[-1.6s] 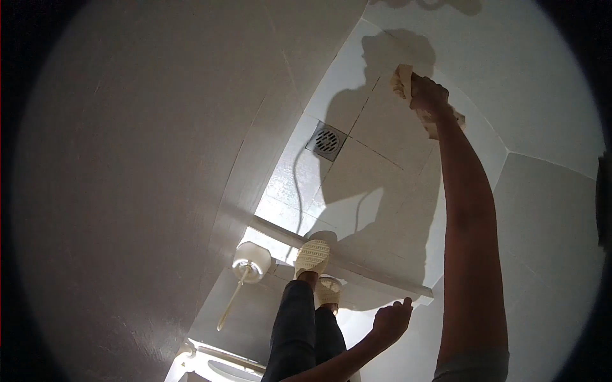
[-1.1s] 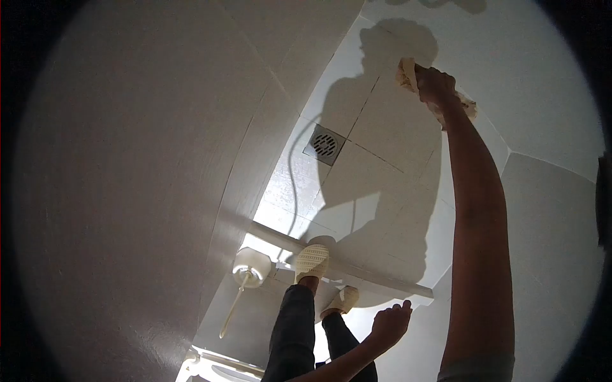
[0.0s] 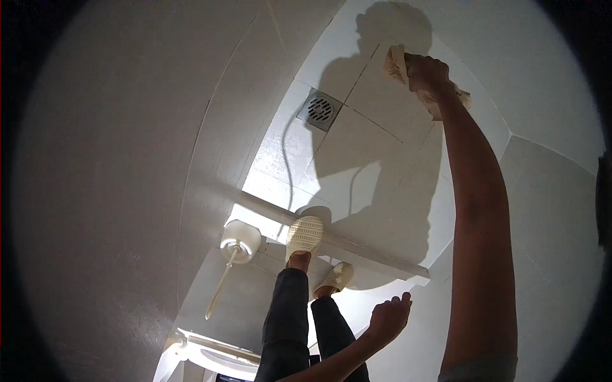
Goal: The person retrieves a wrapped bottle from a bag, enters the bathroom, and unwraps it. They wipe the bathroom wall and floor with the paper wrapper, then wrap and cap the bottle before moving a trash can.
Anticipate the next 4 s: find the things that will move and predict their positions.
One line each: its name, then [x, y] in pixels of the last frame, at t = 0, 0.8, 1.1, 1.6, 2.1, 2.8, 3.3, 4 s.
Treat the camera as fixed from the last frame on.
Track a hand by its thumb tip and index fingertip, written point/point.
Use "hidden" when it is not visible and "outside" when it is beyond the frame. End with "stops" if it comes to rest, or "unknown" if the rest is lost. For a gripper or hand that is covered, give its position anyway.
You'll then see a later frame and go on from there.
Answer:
plastic bottle wrapped in brown paper: [427, 81] [417, 102] [419, 103] [435, 80] [444, 76] [434, 124] [440, 157] [415, 135]
right hand: [416, 89]/[400, 60] [405, 107]/[386, 83] [406, 109]/[391, 86] [421, 77]/[409, 58] [430, 66]/[423, 50] [419, 121]/[408, 109] [427, 151]/[421, 139] [399, 134]/[391, 121]

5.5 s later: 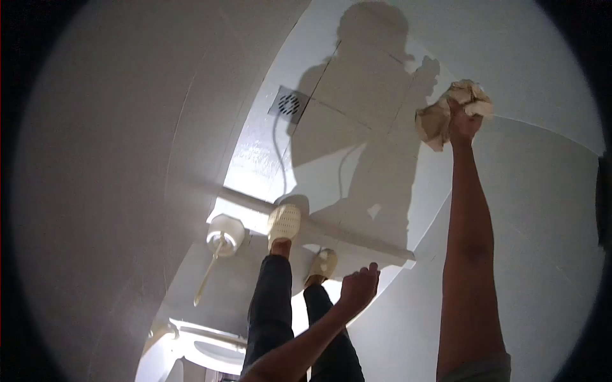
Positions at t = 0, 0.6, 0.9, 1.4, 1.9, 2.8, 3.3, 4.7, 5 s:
plastic bottle wrapped in brown paper: [451, 113] [393, 282] [384, 299] [345, 320] [343, 329] [296, 350] [276, 358] [252, 313] [253, 311]
left hand: [378, 273]/[370, 274] [350, 308]/[348, 304] [355, 333]/[355, 328] outside outside outside outside [258, 377]/[261, 376] [255, 376]/[258, 375]
right hand: [451, 97]/[463, 95] [390, 278]/[401, 266] [380, 295]/[393, 285] [339, 320]/[350, 306] [339, 328]/[351, 317] [292, 349]/[302, 344] [271, 358]/[276, 352] [246, 312]/[239, 306] [245, 309]/[240, 303]

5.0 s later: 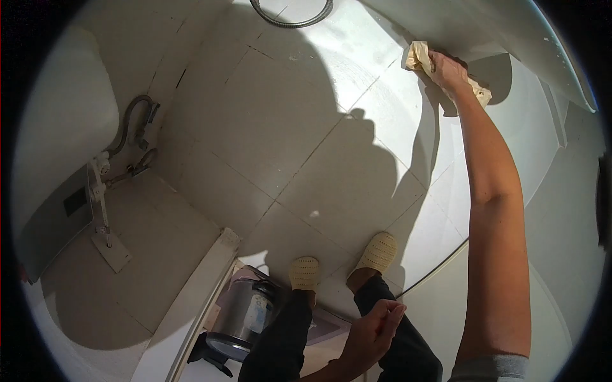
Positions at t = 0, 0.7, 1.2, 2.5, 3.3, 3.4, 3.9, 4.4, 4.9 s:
plastic bottle wrapped in brown paper: [448, 77] [435, 96] [419, 113] [323, 217] [313, 224] [305, 233] [335, 267] [372, 295] [362, 293]
left hand: [401, 310]/[400, 310] [389, 331]/[391, 329] [383, 344]/[385, 344] [366, 366]/[364, 367] [361, 368]/[360, 365] [358, 371]/[356, 368] outside outside/[346, 381] outside/[343, 380]
right hand: [434, 67]/[426, 51] [420, 95]/[409, 80] [401, 115]/[393, 103] [303, 216]/[301, 204] [294, 222]/[290, 211] [289, 230]/[285, 219] [322, 260]/[321, 249] [359, 290]/[364, 279] [351, 284]/[353, 275]

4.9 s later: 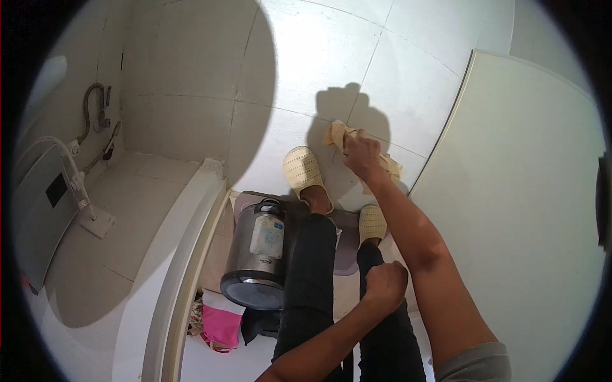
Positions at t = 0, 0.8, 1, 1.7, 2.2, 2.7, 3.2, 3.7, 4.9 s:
plastic bottle wrapped in brown paper: [364, 157] [398, 181] [405, 181] [440, 120] [437, 98] [467, 195] [420, 239] [385, 239] [258, 276]
left hand: [395, 280]/[393, 276] [399, 269]/[396, 266] [403, 265]/[399, 263] [410, 249]/[399, 248] [392, 246]/[384, 242] [436, 315]/[436, 311] [423, 348]/[419, 344] [405, 336]/[397, 329] [217, 294]/[206, 278]
right hand: [348, 150]/[344, 138] [394, 174]/[400, 164] [400, 174]/[410, 164] [439, 113]/[448, 100] [436, 92]/[437, 69] [461, 189]/[474, 166] [418, 240]/[422, 222] [385, 239]/[383, 222] [252, 279]/[246, 265]

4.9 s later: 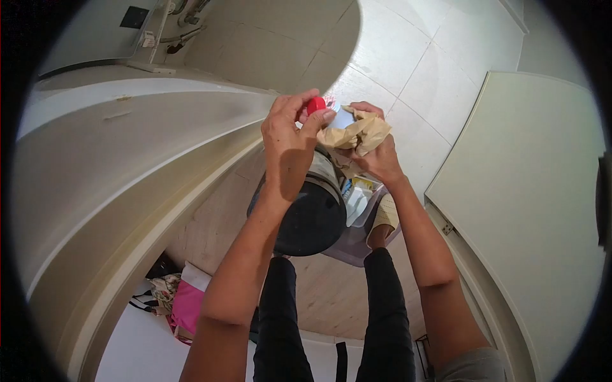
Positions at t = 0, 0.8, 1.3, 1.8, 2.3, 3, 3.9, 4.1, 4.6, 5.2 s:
plastic bottle wrapped in brown paper: [354, 136] [383, 166] [417, 189] [431, 210] [430, 185] [445, 148] [469, 126] [470, 115] [445, 146] [444, 173]
red bottle cap: [317, 106] [350, 140] [401, 159] [429, 181] [432, 154] [440, 176] [434, 182] [428, 187] [409, 196] [390, 201]
left hand: [324, 110]/[313, 96] [360, 139]/[346, 135] [409, 163]/[397, 155] [430, 186]/[428, 172] [440, 157]/[425, 149] [445, 181]/[435, 170] [441, 190]/[429, 174] [431, 195]/[425, 178] [414, 205]/[406, 188] [396, 210]/[387, 190]
right hand: [340, 145]/[351, 112] [373, 186]/[374, 150] [398, 198]/[411, 169] [414, 219]/[432, 189] [431, 178]/[438, 169] [450, 137]/[456, 136] [468, 119]/[476, 111] [468, 112]/[476, 103] [444, 142]/[453, 129] [443, 167]/[456, 161]

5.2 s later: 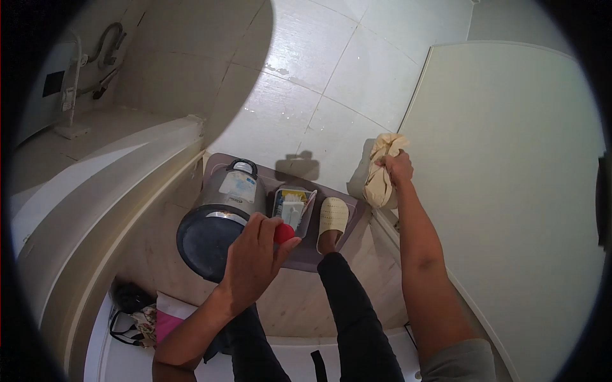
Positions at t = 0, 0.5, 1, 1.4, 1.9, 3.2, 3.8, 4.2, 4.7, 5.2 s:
plastic bottle wrapped in brown paper: [383, 169] [351, 186] [354, 193] [306, 165] [252, 164] [520, 165] outside outside outside outside
red bottle cap: [284, 233] [268, 241] [244, 238] [192, 205] [190, 148] [141, 310] [108, 107] [131, 98] [144, 91] [145, 90]
left hand: [294, 241]/[279, 222] [278, 248]/[265, 229] [253, 243]/[240, 226] [200, 208]/[190, 194] [193, 153]/[187, 136] [150, 317]/[131, 295] [118, 114]/[100, 103] [144, 96]/[128, 88] [150, 96]/[136, 90] [151, 95]/[138, 93]
right hand: [380, 163]/[398, 152] [351, 187]/[356, 169] [340, 193]/[342, 178] [292, 167]/[288, 147] [242, 177]/[235, 139] [570, 191]/[529, 89] outside outside outside outside

